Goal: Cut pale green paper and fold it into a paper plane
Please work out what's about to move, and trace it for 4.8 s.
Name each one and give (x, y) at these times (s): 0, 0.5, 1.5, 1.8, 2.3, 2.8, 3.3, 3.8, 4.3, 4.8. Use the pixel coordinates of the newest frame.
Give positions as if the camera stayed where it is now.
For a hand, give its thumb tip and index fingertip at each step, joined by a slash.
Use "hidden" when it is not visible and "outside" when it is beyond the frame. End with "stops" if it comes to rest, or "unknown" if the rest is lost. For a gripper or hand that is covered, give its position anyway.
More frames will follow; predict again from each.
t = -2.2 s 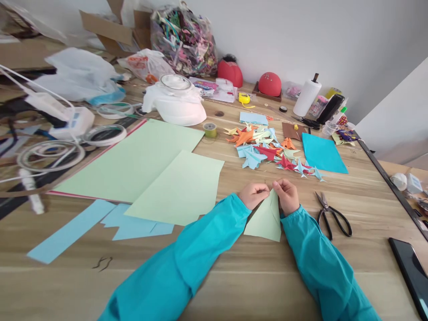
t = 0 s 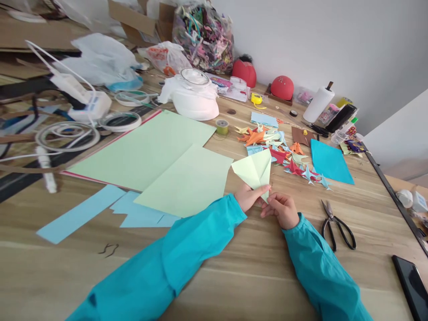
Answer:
folded pale green paper: (255, 171) (245, 167) (263, 171) (265, 169) (262, 172) (264, 172) (261, 171) (263, 169) (254, 172) (258, 175)
left hand: (273, 186)/(269, 189) (266, 177)/(263, 177) (275, 189)/(270, 194) (271, 183)/(262, 195) (254, 167)/(246, 181) (247, 161)/(248, 179) (254, 167)/(250, 183) (267, 179)/(263, 185) (265, 176)/(261, 169) (269, 180)/(266, 176)
right hand: (266, 198)/(266, 204) (266, 200)/(266, 205) (267, 197)/(264, 204) (268, 195)/(265, 202) (266, 197)/(264, 204) (267, 196)/(264, 204) (266, 197)/(263, 205) (266, 197)/(263, 205) (263, 199)/(263, 213) (269, 195)/(264, 206)

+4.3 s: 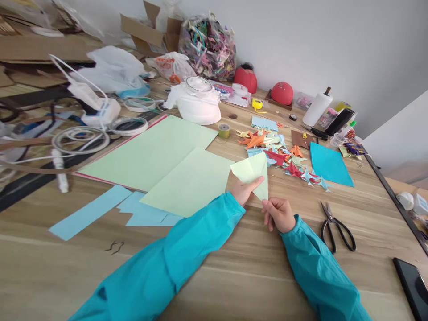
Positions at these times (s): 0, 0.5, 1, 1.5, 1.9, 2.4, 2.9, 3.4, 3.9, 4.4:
folded pale green paper: (254, 173) (258, 176) (260, 175) (268, 180) (267, 191) (265, 188) (265, 187) (266, 188) (265, 189) (266, 192)
left hand: (265, 177)/(261, 171) (269, 181)/(266, 178) (256, 167)/(254, 167) (268, 190)/(276, 189) (261, 195)/(263, 197) (258, 197)/(257, 198) (258, 194)/(256, 196) (259, 193)/(255, 196) (258, 195)/(254, 199) (257, 198)/(255, 202)
right hand: (263, 200)/(263, 214) (269, 195)/(264, 207) (270, 193)/(268, 203) (282, 197)/(280, 195) (277, 200)/(269, 199) (269, 203)/(268, 200) (271, 195)/(272, 198) (273, 194)/(273, 200) (272, 195)/(275, 202) (272, 197)/(275, 206)

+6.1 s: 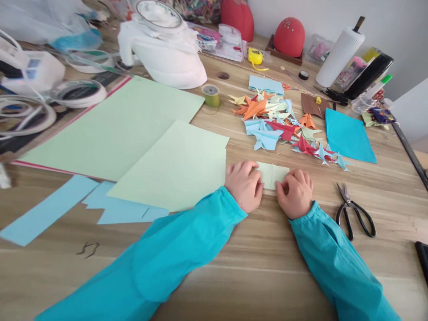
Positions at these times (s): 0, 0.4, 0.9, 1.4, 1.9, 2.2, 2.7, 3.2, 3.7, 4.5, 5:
left hand: (260, 184)/(258, 184) (261, 185)/(271, 176) (261, 185)/(272, 176) (262, 185)/(273, 176) (262, 186)/(271, 177) (263, 186)/(272, 177) (260, 182)/(271, 175) (263, 198)/(267, 193) (269, 202)/(273, 190) (271, 205)/(273, 194) (272, 207)/(274, 190)
right hand: (278, 183)/(282, 190) (278, 183)/(283, 190) (278, 182)/(277, 180) (276, 186)/(270, 185) (276, 198)/(269, 190) (278, 198)/(272, 188) (262, 197)/(268, 188) (269, 197)/(270, 189) (278, 198)/(273, 196) (264, 188)/(269, 170) (268, 197)/(273, 175)

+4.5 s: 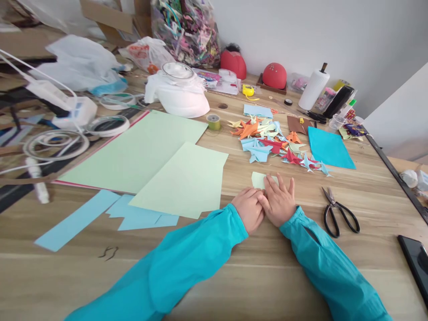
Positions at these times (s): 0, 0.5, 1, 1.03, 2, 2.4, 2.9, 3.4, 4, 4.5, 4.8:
folded pale green paper: (263, 181) (264, 183) (266, 183) (266, 183) (265, 183) (263, 183) (266, 183) (265, 186) (268, 186) (268, 190) (268, 191)
left hand: (265, 208)/(267, 200) (267, 211)/(268, 196) (267, 210)/(268, 196) (268, 211)/(268, 196) (267, 207)/(269, 198) (263, 208)/(267, 199) (260, 206)/(269, 197) (262, 193)/(265, 191) (261, 186)/(258, 181) (263, 189)/(259, 186) (264, 189)/(260, 189)
right hand: (259, 194)/(263, 179) (263, 202)/(266, 183) (263, 215)/(269, 195) (263, 215)/(268, 195) (265, 201)/(269, 186) (261, 191)/(267, 174) (271, 196)/(267, 191) (270, 195)/(268, 187) (274, 192)/(273, 189) (273, 191)/(273, 190) (276, 188)/(271, 189)

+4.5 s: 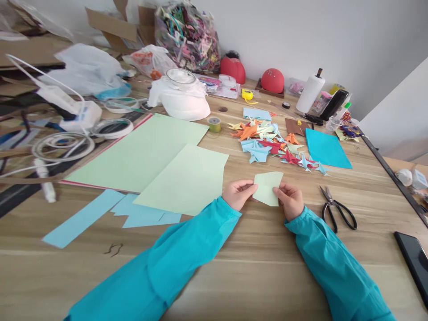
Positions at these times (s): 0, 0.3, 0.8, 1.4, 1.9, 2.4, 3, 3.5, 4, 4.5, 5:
left hand: (262, 186)/(259, 184) (264, 187)/(260, 187) (266, 190)/(263, 189) (265, 188)/(263, 189) (265, 188)/(261, 191) (261, 186)/(263, 186) (258, 186)/(260, 183) (269, 201)/(269, 186) (265, 188)/(263, 188) (261, 182)/(261, 187) (269, 191)/(261, 197)
right hand: (272, 189)/(272, 188) (275, 186)/(271, 188) (272, 187)/(270, 188) (273, 190)/(270, 186) (271, 191)/(270, 186) (276, 188)/(278, 187) (275, 189)/(277, 187) (275, 189)/(274, 187) (266, 193)/(265, 196) (267, 193)/(266, 198) (267, 193)/(269, 199)

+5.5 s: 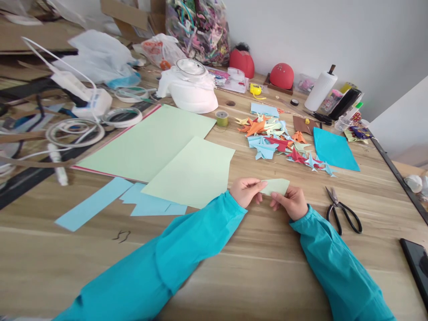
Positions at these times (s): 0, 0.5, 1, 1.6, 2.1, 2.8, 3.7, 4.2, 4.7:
folded pale green paper: (275, 187) (274, 188) (278, 185) (279, 224) (277, 227) (275, 225) (276, 221) (273, 217) (271, 214)
left hand: (270, 182)/(266, 192) (269, 182)/(259, 192) (269, 183)/(265, 192) (273, 212)/(267, 215) (272, 213)/(264, 217) (276, 211)/(260, 214) (281, 203)/(267, 211) (280, 199)/(269, 205) (282, 205)/(270, 207)
right hand: (271, 194)/(272, 199) (270, 195)/(272, 201) (277, 191)/(273, 199) (268, 206)/(278, 215) (269, 208)/(287, 210) (268, 207)/(285, 211) (272, 200)/(287, 209) (274, 194)/(279, 209) (271, 195)/(277, 211)

